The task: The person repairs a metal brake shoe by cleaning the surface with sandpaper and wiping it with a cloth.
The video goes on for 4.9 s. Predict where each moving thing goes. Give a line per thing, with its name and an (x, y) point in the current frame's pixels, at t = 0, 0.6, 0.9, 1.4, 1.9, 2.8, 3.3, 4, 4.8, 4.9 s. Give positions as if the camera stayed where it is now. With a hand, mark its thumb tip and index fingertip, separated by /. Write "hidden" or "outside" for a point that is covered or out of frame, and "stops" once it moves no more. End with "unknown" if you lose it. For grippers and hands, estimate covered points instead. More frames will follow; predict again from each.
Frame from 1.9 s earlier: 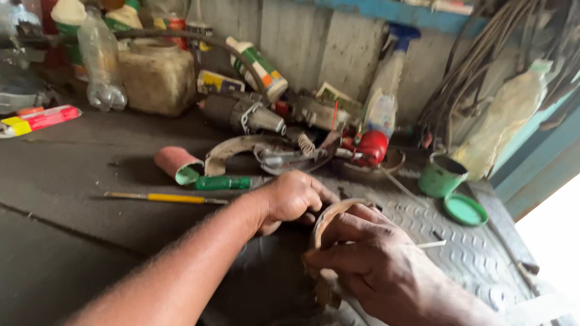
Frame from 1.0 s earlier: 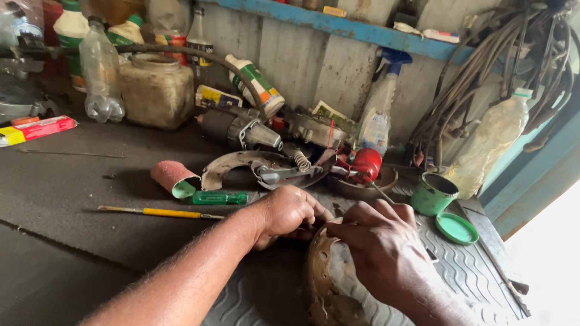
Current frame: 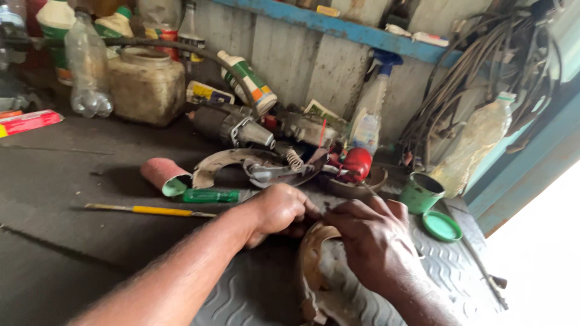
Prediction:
rusty curved brake shoe with lever: (310, 251) (309, 248) (310, 245) (312, 241) (311, 242) (311, 246) (316, 240) (316, 237) (311, 242) (311, 246)
folded brown sandpaper: hidden hidden hidden (376, 231) (373, 230) (368, 228) (336, 311) (411, 291) stops
dark grey-blue cloth: hidden hidden hidden hidden hidden hidden outside (321, 273) (358, 216) (356, 216)
left hand: (304, 215)/(320, 218) (299, 219)/(317, 218) (298, 219)/(317, 220) (299, 219)/(318, 221) (300, 219)/(318, 220) (300, 217)/(316, 211) (306, 212)/(318, 207) (310, 214)/(319, 210) (323, 218)/(327, 219) (323, 220)/(325, 220)
right hand: (346, 235)/(326, 219) (353, 227)/(336, 216) (356, 227)/(340, 215) (389, 229)/(376, 216) (360, 225)/(341, 211) (359, 230)/(360, 223) (335, 316)/(330, 304) (311, 313)/(295, 295) (364, 232)/(361, 217) (353, 240)/(349, 224)

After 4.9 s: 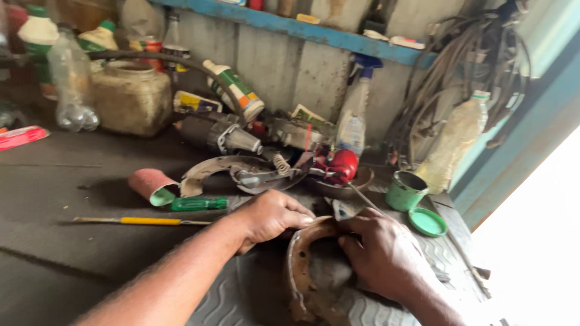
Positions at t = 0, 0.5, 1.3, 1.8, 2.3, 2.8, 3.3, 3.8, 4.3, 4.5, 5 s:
rusty curved brake shoe with lever: (300, 248) (298, 253) (295, 258) (291, 258) (293, 255) (300, 250) (300, 246) (298, 254) (302, 250) (301, 250) (296, 267)
dark grey-blue cloth: (341, 216) (336, 207) (318, 237) (316, 242) (321, 243) (336, 242) (340, 243) (331, 237) (341, 255) (332, 242) (297, 237)
left hand: (310, 222)/(313, 221) (306, 222)/(309, 219) (298, 221)/(310, 218) (301, 216)/(306, 213) (307, 219)/(312, 220) (311, 220)/(313, 220) (310, 220)/(313, 220) (309, 221)/(313, 219) (299, 224)/(312, 223) (298, 224)/(312, 220) (303, 217)/(313, 223)
right hand: (339, 239)/(335, 224) (332, 255)/(316, 225) (314, 314)/(302, 250) outside/(302, 249) (303, 323)/(304, 246) (318, 270)/(332, 221) (342, 260)/(352, 222) (324, 265)/(327, 235) (339, 236)/(336, 225) (331, 219)/(330, 206) (297, 253)/(290, 244)

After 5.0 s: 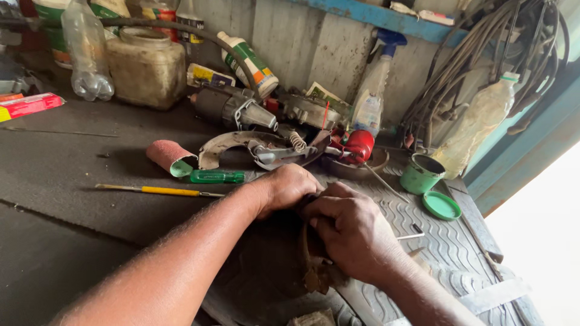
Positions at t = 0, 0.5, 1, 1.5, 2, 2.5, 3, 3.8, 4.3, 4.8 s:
rusty curved brake shoe with lever: (308, 241) (310, 221) (307, 226) (309, 228) (311, 229) (301, 172) (302, 166) (343, 168) (325, 189) (312, 189)
dark grey-blue cloth: (314, 210) (312, 260) (315, 243) (387, 307) (357, 263) (353, 257) (367, 239) (378, 248) stops
left hand: (317, 193)/(326, 199) (327, 202)/(325, 199) (328, 202)/(324, 198) (329, 202)/(325, 198) (327, 204)/(324, 200) (303, 137)/(296, 130) (314, 124)/(309, 129) (342, 182)/(356, 151) (331, 185)/(342, 183) (326, 181)/(339, 184)
right hand: (314, 226)/(306, 216) (324, 282)/(312, 277) (323, 274)/(309, 259) outside/(380, 323) (348, 308)/(336, 292) (358, 261)/(349, 242) (352, 270)/(358, 235) (384, 216)/(389, 226) (392, 216)/(385, 207) (348, 234)/(349, 201)

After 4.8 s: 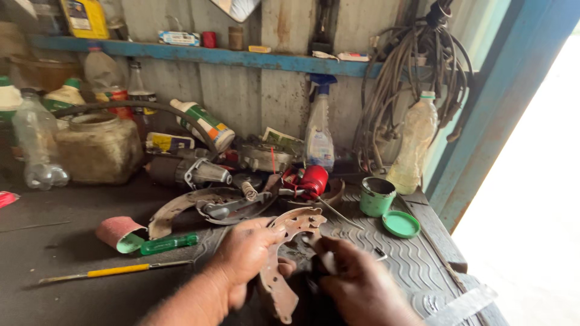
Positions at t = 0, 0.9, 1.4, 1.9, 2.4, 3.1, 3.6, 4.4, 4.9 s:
rusty curved brake shoe with lever: (275, 239) (284, 227) (274, 226) (267, 228) (273, 221) (268, 226) (265, 227) stops
folded brown sandpaper: (365, 290) (365, 290) (365, 290) (365, 290) (365, 290) (365, 290) (349, 262) (273, 281) (271, 282)
dark grey-blue cloth: (317, 270) (317, 270) (317, 270) (335, 290) (298, 268) outside stops
left hand: (283, 230)/(299, 230) (251, 191)/(267, 199) (223, 184)/(265, 191) (210, 182)/(258, 191) (224, 178)/(274, 193) (214, 183)/(259, 193) (213, 183)/(249, 192) (218, 183)/(251, 192) (210, 186)/(245, 193)
right hand: (318, 278)/(316, 244) (322, 308)/(318, 271) (313, 315)/(305, 282) (329, 297)/(328, 275) (301, 310)/(280, 277) (366, 271)/(374, 252) (350, 273)/(365, 251) (290, 284)/(285, 272) (292, 285)/(287, 273)

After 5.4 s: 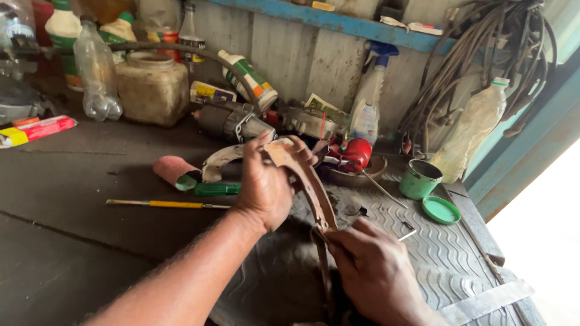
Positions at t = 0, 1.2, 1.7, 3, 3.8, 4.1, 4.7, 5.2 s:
rusty curved brake shoe with lever: (308, 181) (307, 179) (304, 180) (291, 174) (283, 184) (295, 189) (296, 189) (304, 189)
folded brown sandpaper: (324, 237) (329, 232) (381, 229) (315, 253) hidden hidden (329, 273) (342, 292)
dark grey-blue cloth: (372, 295) (372, 295) (372, 295) hidden (371, 310) (412, 280) (454, 263) (454, 263)
left hand: (257, 133)/(298, 145) (257, 133)/(295, 143) (254, 138)/(280, 145) (239, 138)/(259, 143) (252, 159)/(279, 152) (265, 178)/(281, 169) (268, 186)/(284, 177) (276, 185)/(288, 175)
right hand: (330, 246)/(325, 231) (324, 237)/(326, 233) (382, 228)/(374, 221) (323, 260)/(324, 251) (362, 315)/(368, 313) (429, 227)/(441, 230) (354, 282)/(348, 271) (365, 296)/(363, 284)

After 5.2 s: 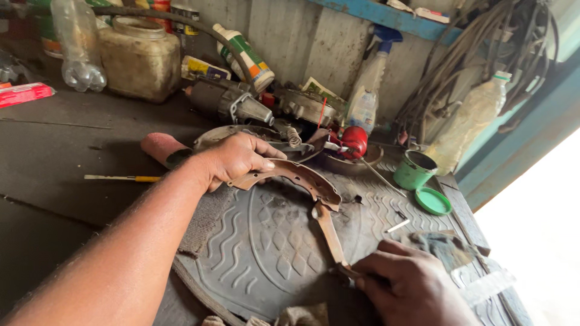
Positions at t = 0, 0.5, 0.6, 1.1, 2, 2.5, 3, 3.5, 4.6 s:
rusty curved brake shoe with lever: (299, 176) (299, 175) (301, 176) (304, 178) (323, 192) stops
folded brown sandpaper: (350, 272) (339, 256) (337, 246) (330, 238) (339, 263) (342, 262) (341, 272) (359, 230) (353, 261)
left hand: (271, 170)/(284, 161) (271, 170)/(286, 162) (272, 170)/(287, 161) (275, 173)/(288, 165) (310, 194)/(322, 176) stops
right hand: (358, 280)/(357, 269) (344, 258)/(346, 255) (341, 248)/(347, 248) (332, 237)/(342, 236) (346, 272)/(339, 259) (351, 274)/(347, 265) (355, 285)/(340, 274) (365, 240)/(364, 225) (345, 244)/(354, 243)

